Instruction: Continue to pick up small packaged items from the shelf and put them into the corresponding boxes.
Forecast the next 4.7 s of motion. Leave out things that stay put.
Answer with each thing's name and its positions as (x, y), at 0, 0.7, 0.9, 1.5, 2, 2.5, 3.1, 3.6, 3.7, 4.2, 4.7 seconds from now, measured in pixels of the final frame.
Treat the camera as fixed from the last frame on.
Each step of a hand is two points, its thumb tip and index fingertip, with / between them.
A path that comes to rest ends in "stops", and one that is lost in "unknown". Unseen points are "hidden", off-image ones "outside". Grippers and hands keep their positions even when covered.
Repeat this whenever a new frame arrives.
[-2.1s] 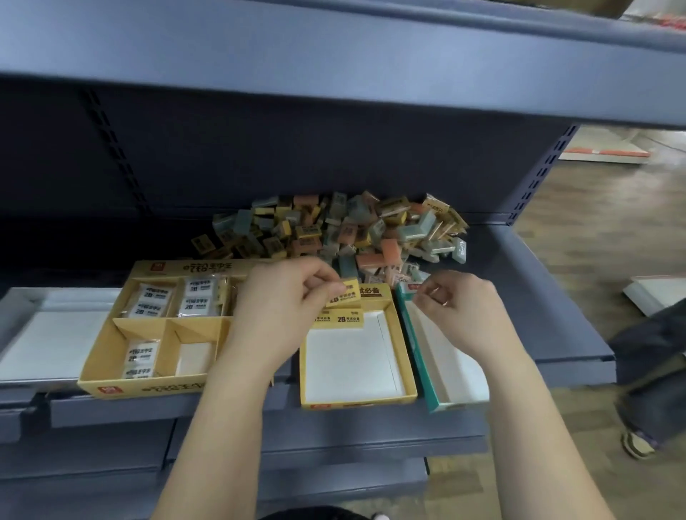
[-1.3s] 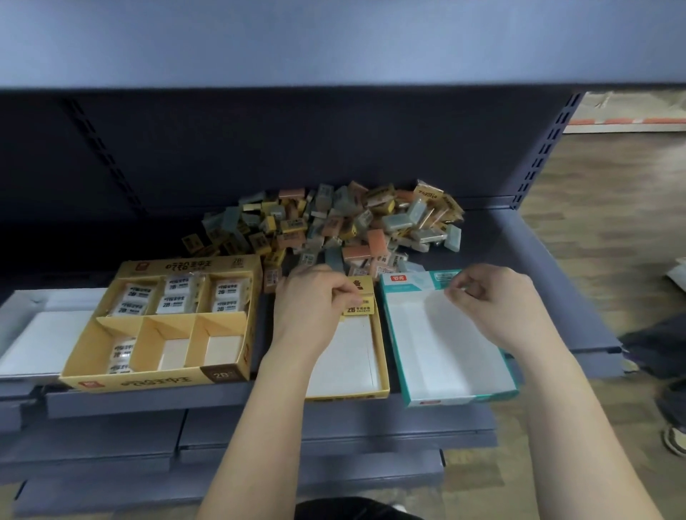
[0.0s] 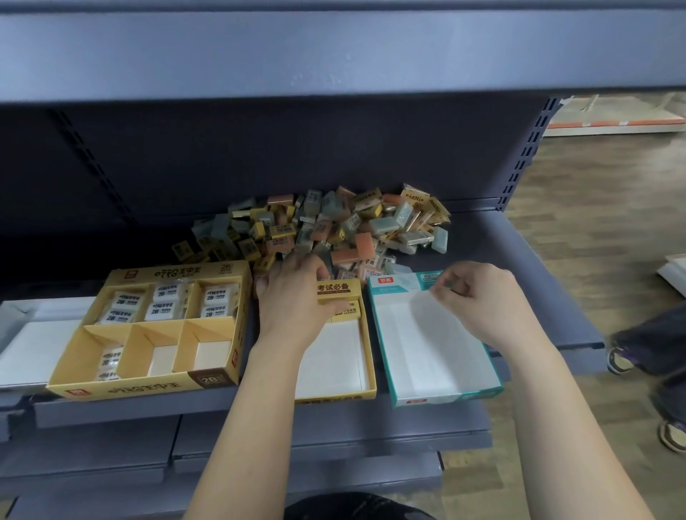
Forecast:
yellow 2B eraser: hidden hidden hidden hidden (265, 234) (299, 264) (335, 265) (317, 269) (313, 271) (279, 317) (257, 342)
yellow 2B eraser: hidden hidden hidden hidden hidden hidden hidden (248, 237) (241, 257) (205, 272) (190, 278)
left hand: (348, 298)/(324, 274) (276, 266)/(269, 250) (244, 268)/(240, 255) (179, 270)/(178, 259) (193, 261)/(195, 247) (241, 227)/(239, 218) (256, 228)/(262, 213) (247, 219)/(257, 221) (240, 241)/(252, 239) (191, 253)/(212, 249) (207, 278)/(200, 257)
right hand: (438, 287)/(439, 296) (367, 251)/(372, 268) (322, 238)/(325, 255) (268, 237)/(296, 222) (280, 232)/(285, 227) (314, 254)/(309, 256) (342, 270)/(342, 262) (337, 253)/(338, 267) (331, 255)/(336, 270) (299, 315)/(308, 304) (282, 332)/(286, 334)

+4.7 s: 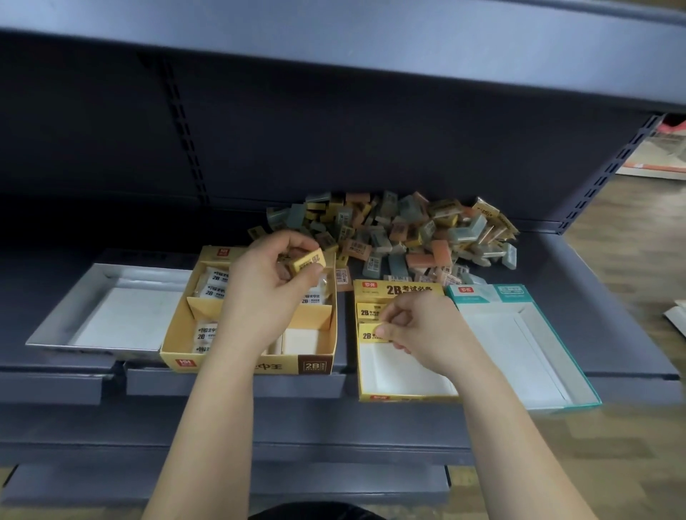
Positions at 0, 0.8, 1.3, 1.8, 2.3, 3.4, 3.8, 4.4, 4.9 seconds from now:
yellow 2B eraser: (308, 262) (311, 263) (370, 272) (416, 326) (409, 333) (407, 330) stops
left hand: (324, 264)/(320, 243) (325, 273)/(320, 242) (384, 278)/(393, 255) (421, 321)/(419, 312) (421, 336)/(412, 316) (413, 330)/(408, 310) (407, 328)/(410, 305) (358, 255)/(354, 248) (286, 244)/(283, 238)
right hand: (373, 327)/(379, 329) (367, 336)/(377, 324) (435, 296)/(431, 298) (478, 290)/(471, 294) (469, 291)/(463, 295) (461, 296)/(457, 299) (463, 298)/(459, 302) (410, 244)/(399, 247) (335, 231)/(335, 245)

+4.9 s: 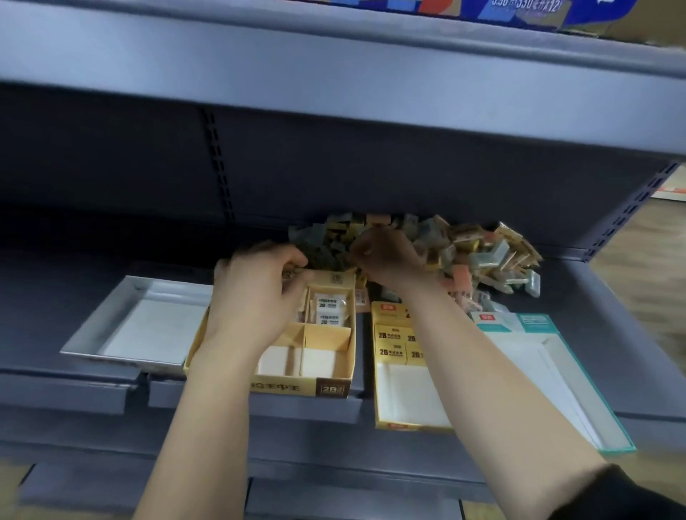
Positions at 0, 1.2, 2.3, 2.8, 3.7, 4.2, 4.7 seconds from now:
yellow 2B eraser: hidden (391, 260) (466, 315) (463, 320) (492, 346) (460, 358) (455, 357)
yellow 2B eraser: hidden hidden hidden (376, 250) (413, 333) (401, 342) (398, 337)
left hand: (309, 266)/(305, 260) (351, 248)/(351, 237) (346, 260)/(360, 253) (383, 258)/(385, 242) (426, 337)/(421, 325) (417, 340)/(418, 316) (411, 338)/(413, 308)
right hand: (356, 252)/(355, 266) (394, 263)/(393, 255) (467, 312)/(472, 303) (461, 316)/(464, 306) (483, 360)/(484, 329) (456, 354)/(450, 338) (454, 349)/(444, 344)

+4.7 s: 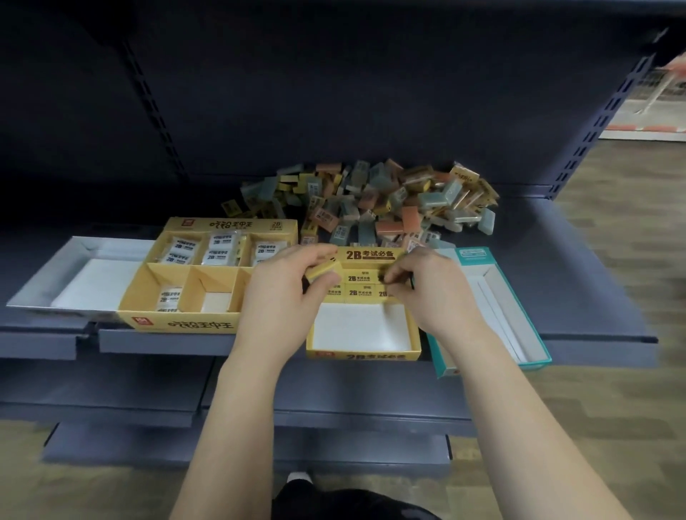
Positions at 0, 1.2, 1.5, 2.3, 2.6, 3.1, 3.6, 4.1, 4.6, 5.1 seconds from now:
yellow 2B eraser: (323, 271) (345, 289) (342, 292) (362, 301) (372, 314) (390, 310) stops
left hand: (334, 271)/(337, 243) (373, 313)/(341, 298) (369, 319)/(344, 299) (370, 301)/(370, 290) (375, 303)/(368, 301) (394, 319)/(390, 298) (397, 316)/(389, 304) (350, 245)/(355, 247) (315, 225)/(321, 227) (308, 191)/(311, 192)
right hand: (391, 285)/(382, 281) (423, 266)/(418, 270) (422, 266)/(417, 270) (423, 268)/(416, 272) (424, 268)/(417, 272) (431, 266)/(424, 269) (428, 258)/(422, 261) (390, 220)/(391, 219) (384, 215)/(383, 214) (391, 217)/(390, 211)

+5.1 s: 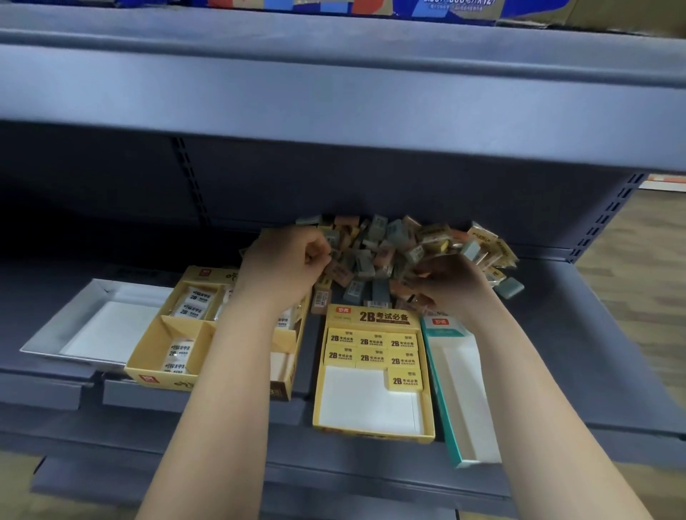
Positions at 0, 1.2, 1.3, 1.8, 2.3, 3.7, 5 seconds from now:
yellow 2B eraser: hidden (429, 289) (433, 288) (432, 315) (422, 329) (389, 346) (338, 376)
yellow 2B eraser: hidden (347, 259) (359, 270) (361, 325) (350, 330) (297, 344) (295, 352)
left hand: (326, 253)/(329, 253) (354, 271)/(353, 239) (364, 281)/(367, 247) (367, 335)/(373, 293) (355, 337)/(365, 295) (300, 352)/(313, 315) (303, 361)/(317, 320)
right hand: (407, 279)/(406, 272) (435, 295)/(431, 282) (440, 294)/(436, 279) (437, 323)/(434, 306) (430, 332)/(421, 328) (369, 331)/(375, 337) (339, 392)/(344, 378)

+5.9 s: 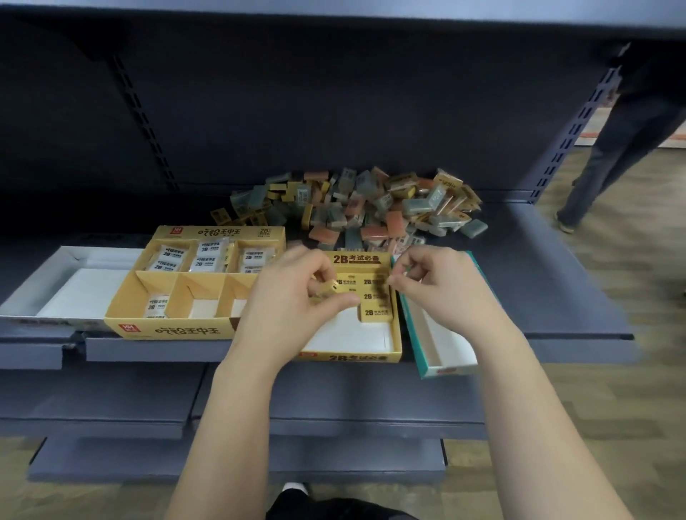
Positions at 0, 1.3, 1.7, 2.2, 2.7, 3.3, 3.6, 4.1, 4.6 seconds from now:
yellow 2B eraser: (325, 287) (350, 309) stops
left hand: (359, 299)/(333, 284) (360, 291)/(349, 298) (361, 292)/(353, 298) (374, 323)/(349, 301) (361, 271)/(346, 272) (293, 223)/(290, 225) (270, 211)/(267, 215) (238, 203)/(238, 204) (247, 206)/(246, 207)
right hand: (389, 277)/(395, 283) (416, 284)/(419, 292) (415, 291)/(416, 297) (417, 289)/(419, 296) (410, 267)/(411, 272) (355, 201)/(353, 210) (315, 206)/(308, 203) (299, 205)/(300, 209) (328, 184)/(339, 207)

